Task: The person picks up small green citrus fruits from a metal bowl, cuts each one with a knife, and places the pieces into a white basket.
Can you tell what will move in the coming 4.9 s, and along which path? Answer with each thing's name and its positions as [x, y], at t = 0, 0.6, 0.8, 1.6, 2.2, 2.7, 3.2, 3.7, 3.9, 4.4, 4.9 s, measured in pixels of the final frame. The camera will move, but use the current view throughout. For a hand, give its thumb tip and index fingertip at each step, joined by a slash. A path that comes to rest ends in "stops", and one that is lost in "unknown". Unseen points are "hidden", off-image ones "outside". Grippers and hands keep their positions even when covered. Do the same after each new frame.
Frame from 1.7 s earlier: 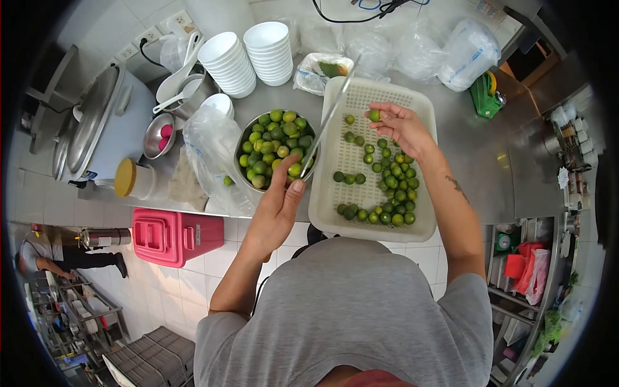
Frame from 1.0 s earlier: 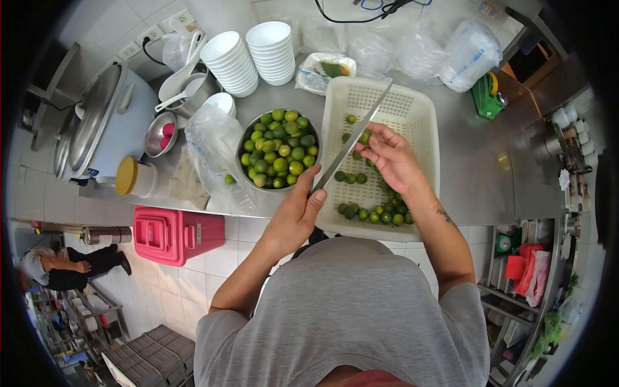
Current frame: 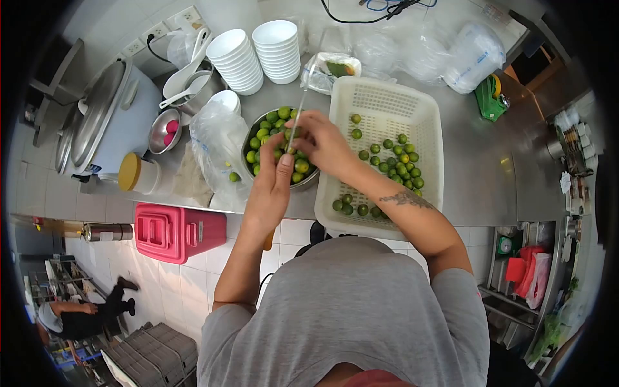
long kitchen knife: [297, 118] [317, 115] [339, 121] [347, 131] [328, 127] [245, 108] [276, 136] [351, 147] [353, 137] [344, 120] [262, 97]
small green lime: [356, 134] [358, 134] [353, 129] [335, 138] hidden hidden hidden hidden hidden hidden hidden
small green lime: hidden hidden hidden hidden hidden hidden [361, 131] [356, 129] [339, 140] [327, 155] hidden
left hand: [288, 155]/[283, 140] [297, 163]/[293, 146] [314, 169]/[308, 149] [320, 179]/[312, 150] [309, 173]/[300, 150] [238, 143]/[244, 148] [268, 160]/[265, 143] [326, 187]/[317, 163] [328, 181]/[317, 150] [316, 156]/[311, 148] [254, 133]/[252, 130]
right hand: [299, 139]/[293, 126] [362, 139]/[360, 130] [357, 133]/[353, 127] [345, 142]/[342, 138] [317, 160]/[317, 156] [366, 138]/[359, 130] [367, 134]/[356, 125] [364, 131]/[358, 127] [347, 141]/[342, 138] [337, 162]/[332, 158] [349, 191]/[342, 184]

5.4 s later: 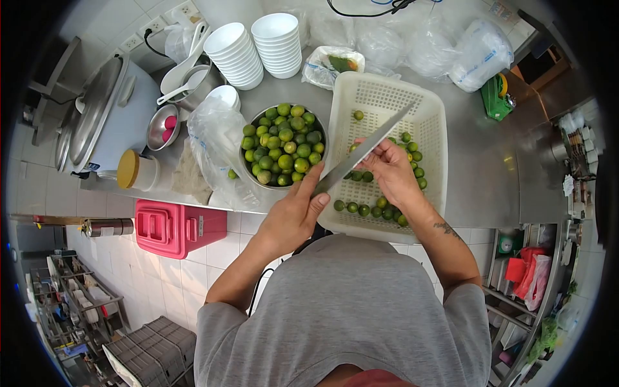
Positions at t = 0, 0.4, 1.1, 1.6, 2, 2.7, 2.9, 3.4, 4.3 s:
long kitchen knife: [358, 155] [366, 151] [262, 102] [264, 130] [365, 158] [368, 148] [354, 133] [288, 98] [364, 148]
small green lime: [354, 148] [343, 158] hidden hidden hidden hidden hidden hidden hidden
small green lime: [339, 205] [339, 205] [339, 205] [352, 159] [357, 150] hidden hidden hidden hidden
left hand: [324, 193]/[318, 163] [335, 194]/[328, 161] [258, 149]/[256, 141] [260, 157]/[253, 136] [332, 199]/[325, 164] [340, 187]/[333, 166] [323, 175]/[316, 155] [273, 156]/[274, 141] [335, 188]/[327, 160]
right hand: [363, 153]/[355, 143] [354, 164]/[346, 152] [349, 203]/[341, 194] [354, 169]/[348, 157] [363, 155]/[356, 143] [345, 183]/[339, 173] [330, 168]/[326, 155] [317, 116]/[312, 110] [375, 139]/[366, 128]

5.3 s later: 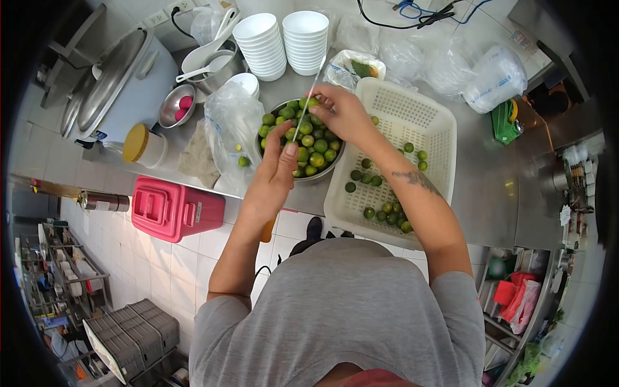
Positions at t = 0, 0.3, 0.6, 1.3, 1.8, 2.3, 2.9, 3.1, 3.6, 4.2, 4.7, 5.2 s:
long kitchen knife: [307, 104] [303, 92] [323, 110] [358, 143] [363, 141] [318, 119] [347, 129] [352, 134] [346, 132] [360, 150] [352, 146] [358, 156]
small green lime: hidden hidden hidden [358, 137] [330, 153] [302, 170] hidden hidden hidden hidden hidden hidden
left hand: [291, 141]/[292, 127] [282, 145]/[285, 133] [297, 156]/[300, 144] [327, 183]/[322, 161] [336, 181]/[330, 153] [292, 169]/[296, 156] [313, 176]/[313, 158] [320, 180]/[319, 161] [313, 182]/[313, 164] [328, 191]/[325, 175] [321, 191]/[318, 172] [326, 196]/[322, 173]
right hand: [313, 111]/[308, 96] [316, 109]/[309, 101] [376, 157]/[368, 150] [362, 148]/[356, 133] [341, 169]/[338, 159] [310, 182]/[304, 164] [400, 171]/[391, 166] [408, 176]/[404, 170] [400, 189]/[398, 183] [378, 152]/[365, 141] [376, 146]/[363, 136] [379, 145]/[367, 133]

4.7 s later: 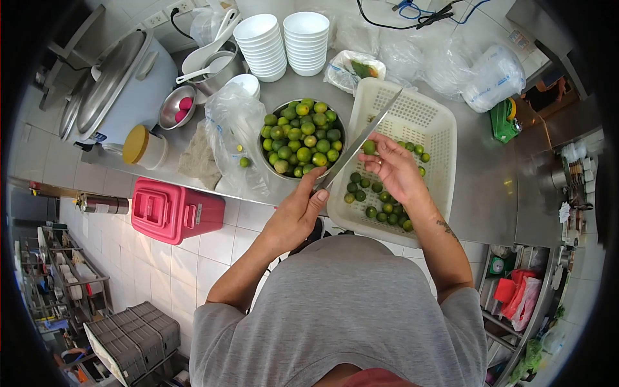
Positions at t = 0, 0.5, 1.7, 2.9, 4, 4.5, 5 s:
long kitchen knife: [355, 146] [361, 156] [343, 119] [362, 146] [366, 146] [317, 102] [331, 110]
small green lime: [368, 147] [370, 140] [337, 125] stops
small green lime: hidden hidden hidden [369, 156] hidden [296, 118] hidden
left hand: [326, 191]/[321, 172] [330, 195]/[325, 173] [314, 167]/[311, 149] [330, 188]/[328, 166] [337, 186]/[331, 168] [292, 157]/[291, 141] [302, 164]/[300, 147]
right hand: [379, 146]/[366, 136] [381, 144]/[369, 132] [341, 138]/[335, 121] [370, 162]/[363, 145] [340, 182]/[334, 172] [301, 121]/[298, 102] [419, 151]/[415, 146]

